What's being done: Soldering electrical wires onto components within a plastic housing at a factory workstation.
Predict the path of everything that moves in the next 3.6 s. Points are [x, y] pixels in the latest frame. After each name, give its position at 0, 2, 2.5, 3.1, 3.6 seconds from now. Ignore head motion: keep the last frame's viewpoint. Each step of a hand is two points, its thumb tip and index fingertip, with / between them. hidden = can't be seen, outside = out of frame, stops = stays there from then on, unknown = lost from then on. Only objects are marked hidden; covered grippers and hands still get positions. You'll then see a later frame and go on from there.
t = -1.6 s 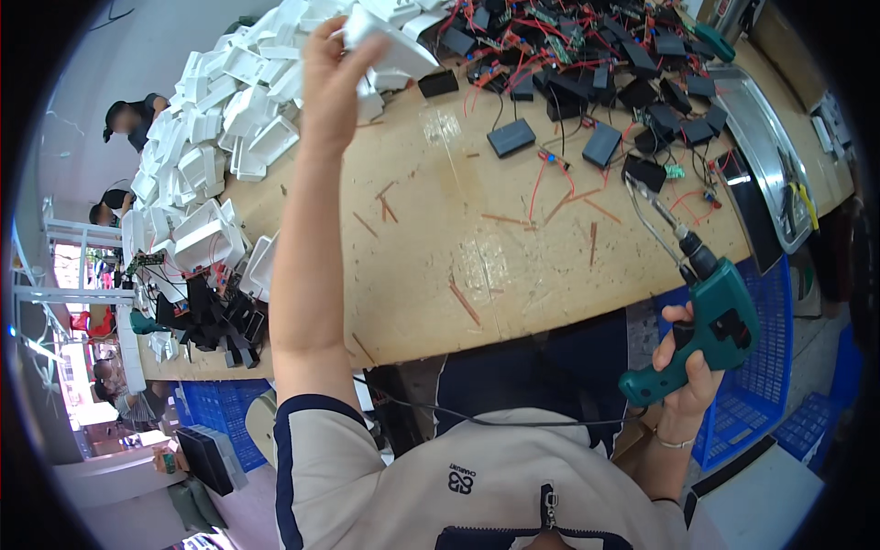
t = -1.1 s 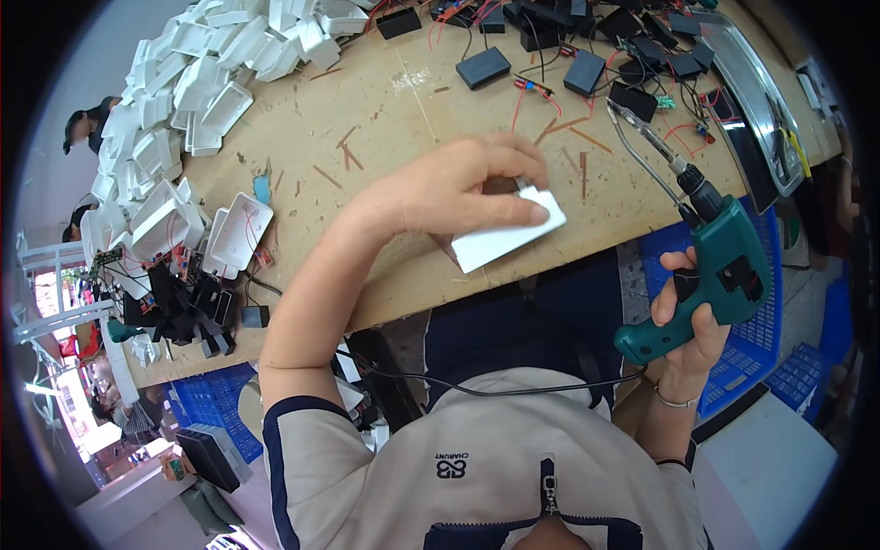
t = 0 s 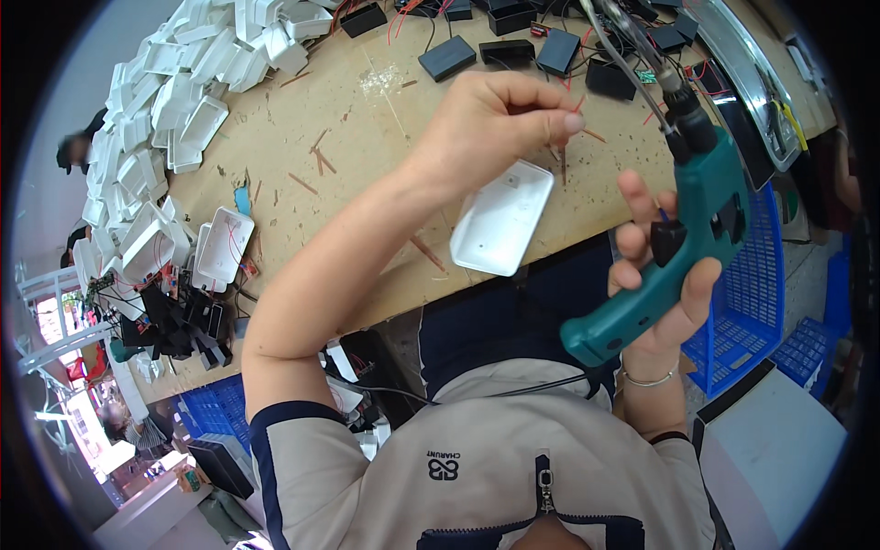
green soldering gun: [707, 206] [669, 221] [652, 319] [658, 302] [662, 305]
white plastic housing: [502, 220] [477, 141] stops
black box with wired circuit board: [507, 54] [346, 221] stops
left hand: [575, 131]/[570, 123] [483, 167]/[478, 163] [488, 154]/[482, 154] stops
right hand: [714, 272]/[656, 184] [648, 264]/[620, 181] [600, 359]/[619, 288] [609, 347]/[630, 275] [615, 349]/[635, 278]

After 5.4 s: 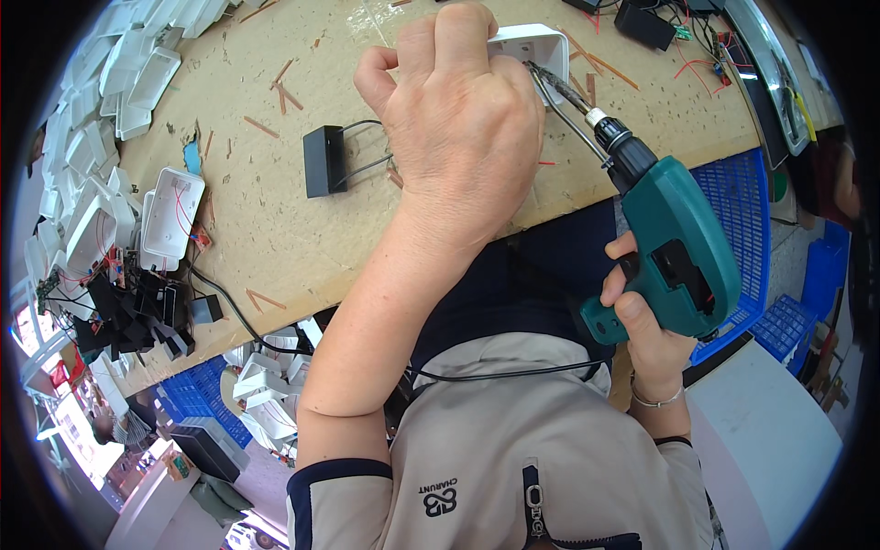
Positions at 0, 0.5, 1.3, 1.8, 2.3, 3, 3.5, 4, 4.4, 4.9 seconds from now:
green soldering gun: [674, 243] [678, 237] [678, 244] [673, 236] [677, 239] [673, 238] [677, 241] [680, 251] [699, 275] [709, 279]
right hand: [616, 295]/[637, 223] [618, 300]/[635, 255] [623, 309]/[634, 250] [614, 299]/[629, 254] [624, 302]/[640, 237] [614, 303]/[643, 222] [614, 301]/[639, 241] [623, 315]/[654, 224] [645, 340]/[667, 238] [656, 342]/[678, 242]

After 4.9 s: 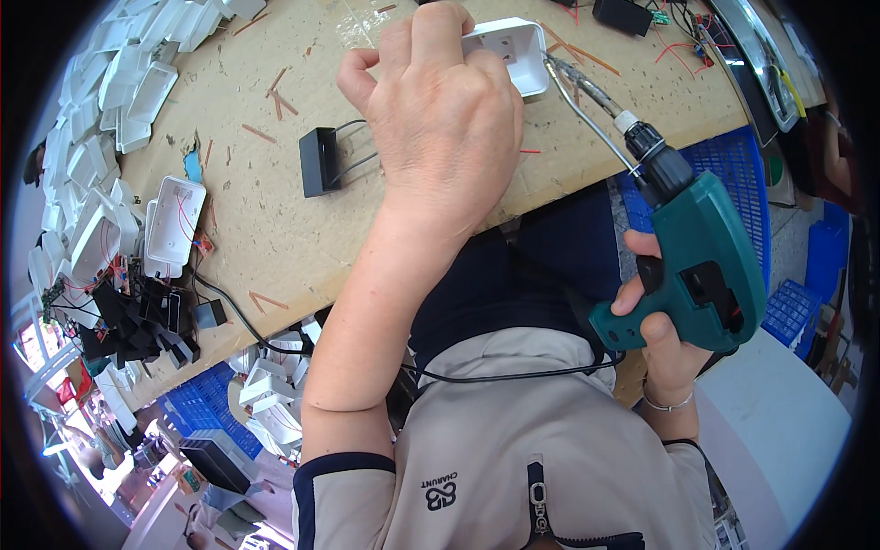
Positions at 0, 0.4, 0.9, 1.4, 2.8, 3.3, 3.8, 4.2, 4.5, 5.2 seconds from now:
green soldering gun: [704, 253] [719, 253] [722, 255] [725, 253] [692, 206] [685, 194] [689, 190] [689, 192] [689, 195] [687, 205]
black box with wired circuit board: [319, 161] [320, 159] [323, 160] [324, 159] [356, 158] stops
left hand: [499, 78]/[487, 87] [500, 160]/[507, 144] [497, 165]/[512, 150] [499, 156]/[520, 151] [484, 68]/[480, 67] [482, 73]/[479, 69] [481, 69]/[479, 65] stops
right hand: [655, 318]/[671, 221] [672, 318]/[689, 217] [680, 315]/[695, 216] [682, 313]/[697, 215] [644, 270]/[657, 185] [635, 255]/[655, 180] [638, 257]/[661, 187] [640, 259]/[660, 189] [638, 257]/[661, 188] [637, 266]/[661, 179]

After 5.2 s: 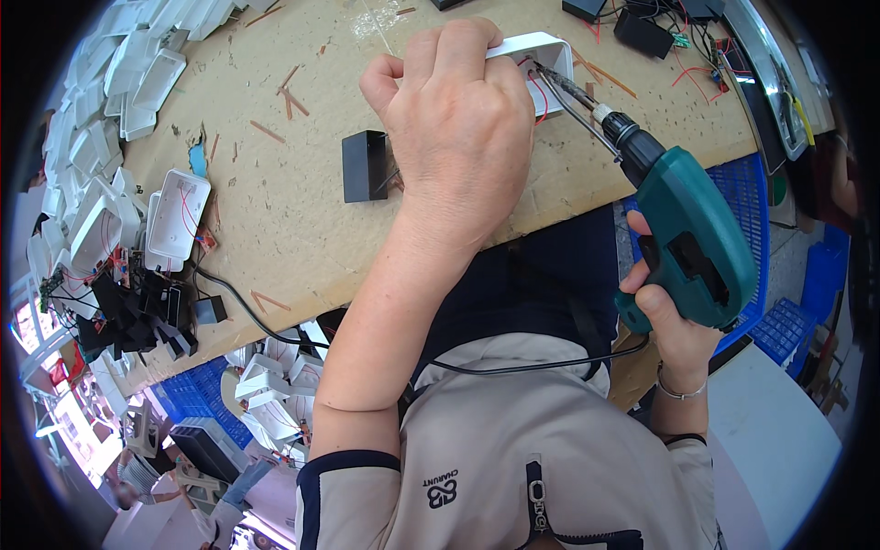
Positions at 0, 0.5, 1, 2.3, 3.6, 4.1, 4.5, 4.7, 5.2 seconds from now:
green soldering gun: [692, 234] [715, 258] [738, 222] [728, 171] [707, 129] [723, 159] [734, 188] [736, 187] [733, 176]
white plastic housing: [518, 74] [515, 74] [506, 72] [86, 277] hidden hidden hidden hidden hidden
black box with wired circuit board: [364, 166] [364, 167] [346, 165] [121, 306] hidden hidden hidden hidden hidden
white plastic housing: hidden hidden hidden hidden outside [505, 83] [459, 87] [459, 87] [489, 118]
left hand: [500, 81]/[498, 74] [497, 85]/[495, 79] [497, 124]/[478, 38] [71, 293]/[85, 300] outside [495, 98]/[475, 75] [455, 48]/[432, 3] outside [493, 126]/[503, 84]
right hand: [638, 291]/[668, 206] [663, 318]/[686, 220] [745, 276]/[697, 200] [725, 198]/[679, 177] [709, 164]/[658, 152] [729, 210]/[683, 156] [738, 240]/[693, 174] [740, 242]/[694, 178] [740, 232]/[693, 169]

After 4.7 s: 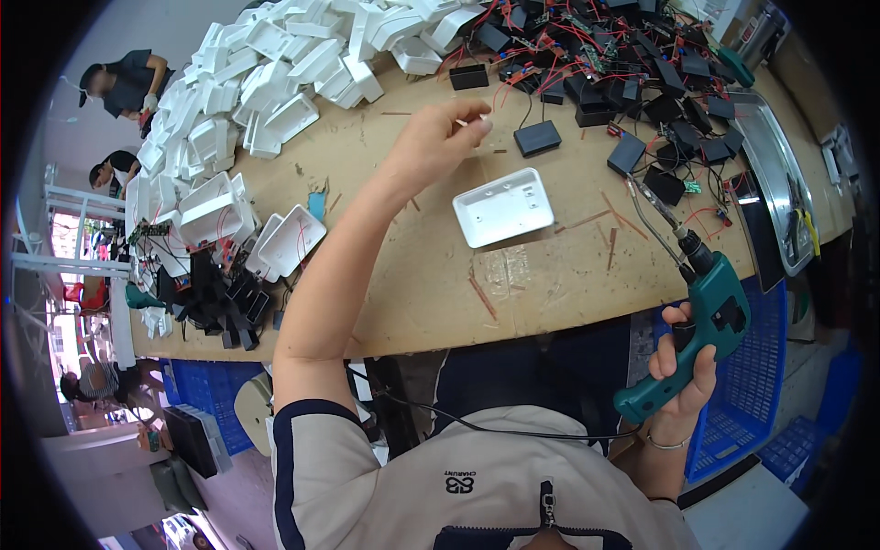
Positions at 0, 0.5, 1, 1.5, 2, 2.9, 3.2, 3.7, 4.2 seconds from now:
green soldering gun: [715, 305] [715, 297] [715, 306] [718, 302] [715, 301] [633, 261] [653, 284] [685, 325] [654, 383]
white plastic housing: [503, 208] [539, 250] [521, 239] [521, 239] [521, 239] [521, 239] [521, 239] [532, 241] [537, 238]
black box with wired circuit board: [538, 137] [538, 137] [538, 137] [538, 143] [371, 166] [402, 289] stops
left hand: [490, 127]/[489, 116] [541, 254]/[553, 227] [512, 176]/[520, 159] [516, 62]/[519, 52] [331, 65]/[340, 45] [528, 283]/[539, 266] [530, 282]/[534, 273] [524, 267]/[523, 260] [530, 252]/[527, 247]
right hand: [712, 348]/[684, 300] [714, 340]/[686, 293] [713, 347]/[687, 299] [715, 344]/[688, 296] [711, 344]/[679, 292] [639, 277]/[599, 239] unknown

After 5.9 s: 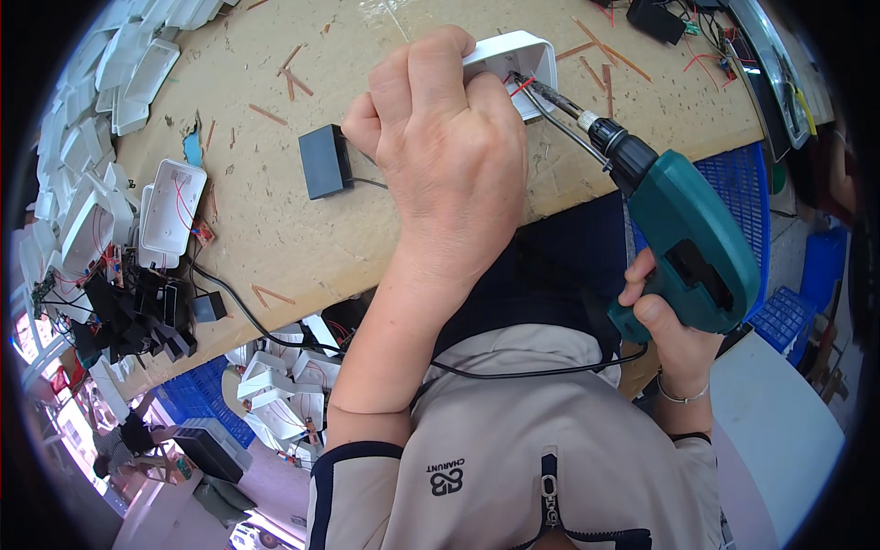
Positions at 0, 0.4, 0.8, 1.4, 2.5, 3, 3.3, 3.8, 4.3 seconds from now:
green soldering gun: [689, 236] [690, 235] [691, 237] [693, 239] [746, 274] [756, 238] [761, 219] [701, 141] [722, 152]
white plastic housing: [500, 74] [501, 74] [502, 73] [501, 73] [498, 74] [480, 79] stops
left hand: [482, 106]/[480, 106] [495, 97]/[485, 92] [493, 96]/[485, 90] [494, 98]/[487, 92] [492, 108]/[486, 106] [503, 143]/[508, 117] [515, 152]/[531, 133] [522, 187]/[549, 172] [528, 187]/[551, 177]
right hand: [632, 300]/[652, 226] [635, 299]/[656, 221] [640, 302]/[660, 214] [642, 304]/[659, 216] [708, 347]/[703, 230] [721, 323]/[703, 191] [711, 291]/[703, 169] [616, 198]/[655, 101] [618, 189]/[653, 116]

